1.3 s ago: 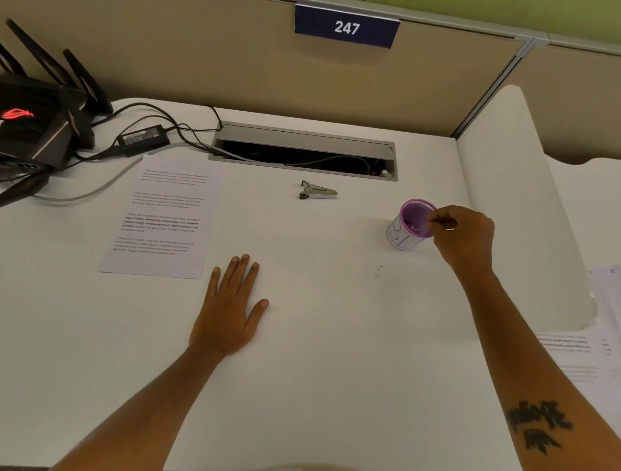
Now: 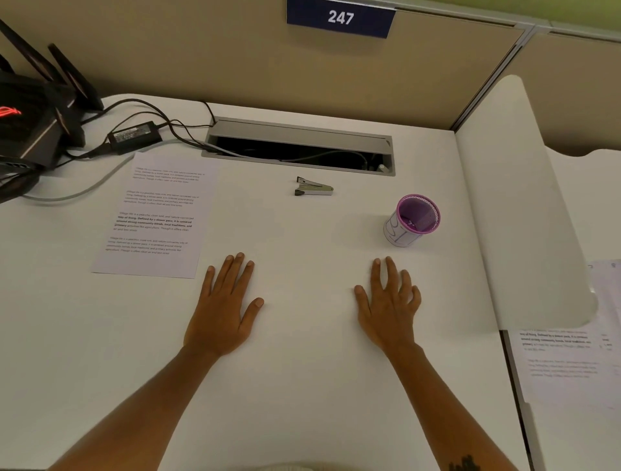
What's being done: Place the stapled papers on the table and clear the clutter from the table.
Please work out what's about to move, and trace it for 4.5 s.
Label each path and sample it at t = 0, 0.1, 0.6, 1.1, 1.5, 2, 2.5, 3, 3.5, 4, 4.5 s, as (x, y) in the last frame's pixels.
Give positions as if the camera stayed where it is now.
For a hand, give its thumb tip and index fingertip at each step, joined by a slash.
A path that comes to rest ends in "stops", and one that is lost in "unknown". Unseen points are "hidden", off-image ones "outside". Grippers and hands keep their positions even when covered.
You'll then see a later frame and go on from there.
small bunch of loose staples: hidden hidden hidden (366, 267) (367, 267) (417, 213) hidden hidden hidden hidden hidden
right hand: (362, 289)/(381, 265) (365, 287)/(383, 263) (367, 273)/(373, 267) (372, 269)/(371, 270) (377, 269)/(371, 272) (423, 212)/(425, 214) (433, 209)/(430, 205) (386, 268)/(387, 259) (368, 284)/(374, 271) (359, 288)/(376, 267) (366, 274)/(365, 264)

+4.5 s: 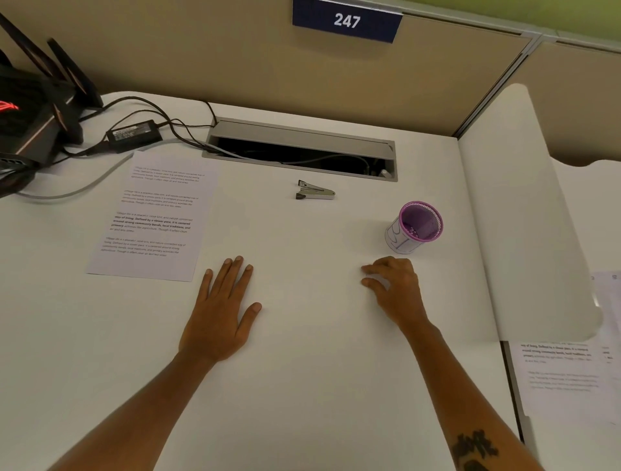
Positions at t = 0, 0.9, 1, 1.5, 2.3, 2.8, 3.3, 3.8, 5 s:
tiny metal staple: (367, 275) (363, 278) (365, 277) (416, 216) hidden hidden hidden hidden hidden
tiny metal staple: hidden hidden hidden (371, 273) (371, 273) (366, 276) (365, 278) (416, 215) hidden
right hand: (366, 280)/(366, 270) (370, 273)/(369, 278) (373, 272)/(370, 277) (422, 215)/(427, 213) (398, 249)/(398, 248) (371, 277)/(372, 277) (378, 290)/(371, 284) (425, 225)/(424, 220) (372, 272)/(379, 261)

